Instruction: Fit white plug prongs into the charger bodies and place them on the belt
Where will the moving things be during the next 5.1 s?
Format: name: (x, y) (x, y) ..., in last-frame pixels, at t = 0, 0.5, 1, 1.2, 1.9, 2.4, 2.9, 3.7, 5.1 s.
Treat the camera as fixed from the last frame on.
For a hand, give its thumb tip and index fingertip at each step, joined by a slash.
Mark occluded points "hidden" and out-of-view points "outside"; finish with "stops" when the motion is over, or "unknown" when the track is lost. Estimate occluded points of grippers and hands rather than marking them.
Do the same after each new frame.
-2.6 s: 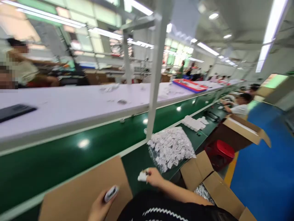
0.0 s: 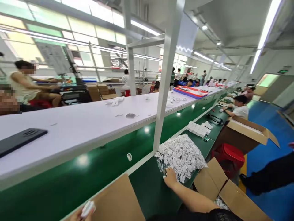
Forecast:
white charger body: (86, 210) hidden hidden hidden outside stops
white plug prong cap: (92, 205) hidden hidden hidden outside stops
white charger body: (130, 157) (130, 157) (120, 162) (116, 164) (117, 217) outside outside outside outside
white plug prong cap: hidden hidden (165, 180) (171, 193) (150, 181) (149, 206) (169, 205) (183, 218) (183, 220)
right hand: (164, 179)/(162, 171) (169, 179)/(167, 173) (165, 184)/(163, 178) (169, 194)/(167, 193) (149, 184)/(148, 179) (148, 207)/(146, 197) (170, 206)/(169, 198) (183, 220)/(179, 213) outside/(180, 220)

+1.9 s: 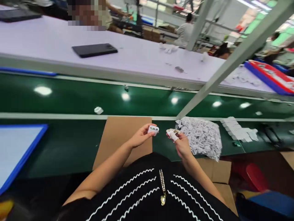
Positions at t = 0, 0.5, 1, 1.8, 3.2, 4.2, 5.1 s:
white charger body: (153, 130) (157, 158) (181, 171) (201, 190) outside (210, 186) (249, 210)
white plug prong cap: (170, 133) (165, 144) (180, 155) (185, 169) (182, 170) (196, 171) (206, 179)
left hand: (154, 132)/(155, 126) (159, 152)/(161, 142) (169, 159)/(170, 149) (181, 174)/(182, 164) (181, 171)/(179, 160) (193, 178)/(196, 159) (202, 185)/(207, 170)
right hand: (169, 133)/(168, 131) (166, 144)/(164, 139) (182, 156)/(182, 152) (184, 170)/(184, 165) (182, 177)/(179, 168) (196, 175)/(192, 167) (203, 182)/(200, 175)

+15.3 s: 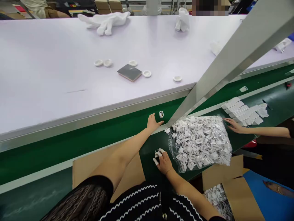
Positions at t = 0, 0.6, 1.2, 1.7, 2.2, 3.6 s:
white charger body: (161, 114) (143, 178) outside hidden hidden hidden
white plug prong cap: (158, 154) (159, 154) (158, 176) outside outside outside
left hand: (163, 121)/(157, 113) (143, 164)/(142, 157) outside/(127, 195) outside outside outside
right hand: (156, 158)/(156, 153) (158, 160)/(157, 153) (155, 179)/(153, 177) outside/(135, 217) outside outside

